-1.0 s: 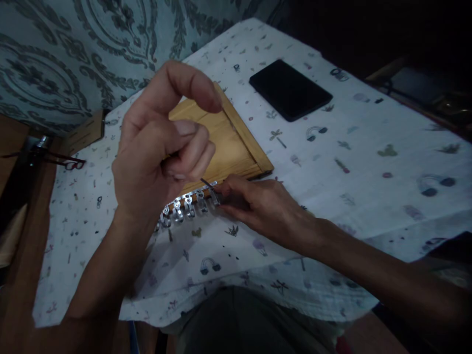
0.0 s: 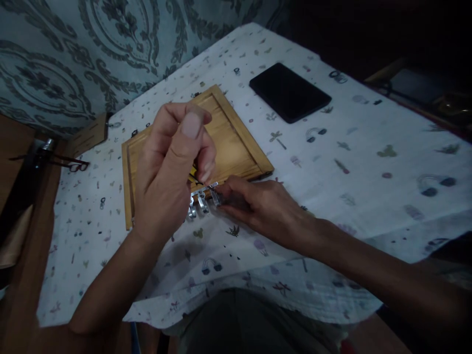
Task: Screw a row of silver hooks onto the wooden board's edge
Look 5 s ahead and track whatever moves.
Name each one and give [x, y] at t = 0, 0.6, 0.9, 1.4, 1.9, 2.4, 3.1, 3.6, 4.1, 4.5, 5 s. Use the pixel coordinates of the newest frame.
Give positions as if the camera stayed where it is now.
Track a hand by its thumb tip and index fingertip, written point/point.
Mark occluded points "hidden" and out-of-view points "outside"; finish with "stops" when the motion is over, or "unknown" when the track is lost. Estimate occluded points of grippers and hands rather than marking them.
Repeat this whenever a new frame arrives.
yellow and black screwdriver: [192, 172] [193, 167] [182, 180] [144, 196] [155, 196] [158, 199] [158, 200] [158, 199] [144, 179] [175, 178] [180, 179]
left hand: [199, 109]/[212, 127] [204, 124]/[215, 128] [198, 116]/[214, 131] [222, 221]/[202, 188] [224, 212]/[208, 192] [217, 205]/[208, 193] stops
right hand: [223, 206]/[221, 197] [222, 206]/[222, 198] [222, 205]/[222, 197] [223, 206]/[225, 201] [221, 205]/[223, 200] [221, 204]/[219, 199] [224, 200]/[217, 191] [225, 199]/[219, 193] [229, 196]/[213, 172] [227, 197]/[213, 174] [229, 197]/[214, 176]

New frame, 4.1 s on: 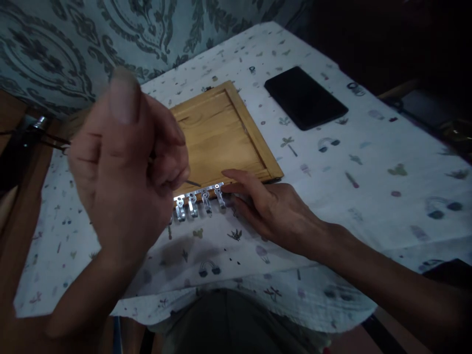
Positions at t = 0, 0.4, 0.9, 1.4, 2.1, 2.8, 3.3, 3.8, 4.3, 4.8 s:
yellow and black screwdriver: [168, 174] [193, 175] [197, 176] [201, 177] [202, 164] [209, 161] [213, 163] [216, 163] [231, 174] [226, 171]
right hand: [237, 199]/[222, 172] [235, 199]/[222, 174] [237, 199]/[222, 176] [236, 200]/[224, 178] [236, 199]/[222, 179] [235, 199]/[222, 179] [236, 201]/[222, 180] [236, 201]/[222, 181] stops

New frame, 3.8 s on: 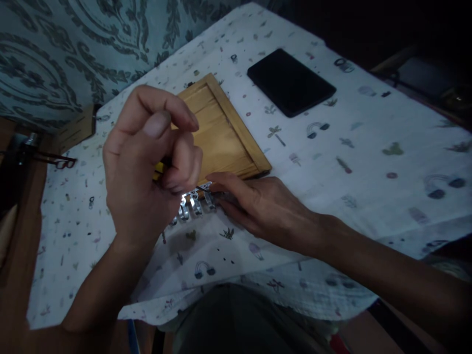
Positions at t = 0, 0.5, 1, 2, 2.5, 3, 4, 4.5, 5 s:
yellow and black screwdriver: [167, 172] [180, 184] [184, 178] [166, 174] [173, 167] [175, 172] [156, 170] [173, 161] [168, 167]

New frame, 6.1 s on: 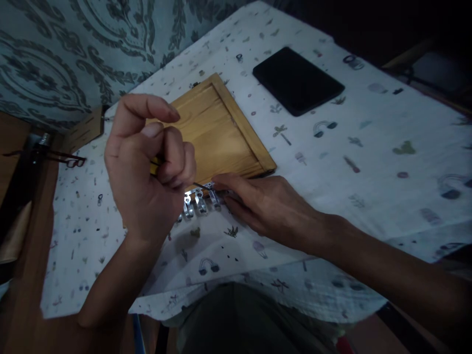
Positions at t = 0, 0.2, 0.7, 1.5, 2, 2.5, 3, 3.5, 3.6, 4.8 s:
yellow and black screwdriver: [164, 170] [166, 169] [186, 173] [167, 174] [138, 168] [162, 173] [172, 174] [175, 170] [177, 178] [183, 175]
left hand: [162, 119]/[176, 128] [165, 121]/[178, 129] [178, 112]/[207, 119] [188, 128]/[191, 125] [134, 102]/[132, 115] [154, 117]/[160, 126] [183, 136]/[198, 113] [163, 90]/[177, 121] [169, 98]/[181, 123] [190, 110]/[200, 99]

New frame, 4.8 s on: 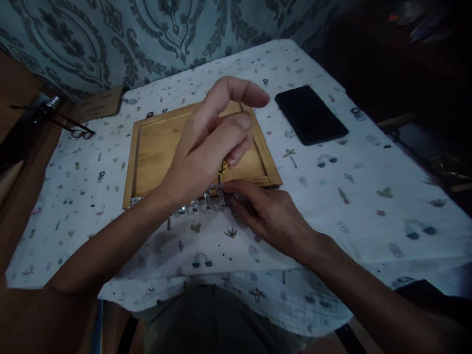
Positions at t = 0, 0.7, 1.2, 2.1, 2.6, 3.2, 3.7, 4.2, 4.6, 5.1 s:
yellow and black screwdriver: [221, 167] [219, 165] [221, 165] [221, 158] [224, 168] [215, 164] [222, 167] [229, 169] [233, 171] hidden
left hand: [248, 114]/[265, 108] [238, 122]/[252, 119] [232, 112]/[250, 124] [243, 121]/[263, 118] [245, 113]/[260, 121] [216, 114]/[245, 118] [224, 120]/[245, 124] [233, 127]/[256, 130] [233, 136]/[261, 139] [248, 136]/[270, 128]

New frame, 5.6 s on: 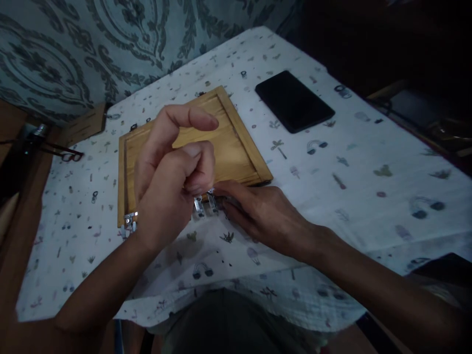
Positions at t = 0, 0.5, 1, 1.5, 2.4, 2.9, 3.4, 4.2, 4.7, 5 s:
yellow and black screwdriver: hidden hidden hidden [161, 173] [179, 184] [193, 173] [191, 180] [180, 179] [189, 185] [191, 186]
left hand: [204, 148]/[216, 134] [218, 159]/[240, 147] [201, 144]/[220, 142] [136, 109]/[173, 135] [178, 131]/[198, 148] [211, 140]/[222, 136] [206, 143]/[218, 147] [181, 145]/[192, 145] [188, 148]/[205, 152] [194, 151]/[209, 156]

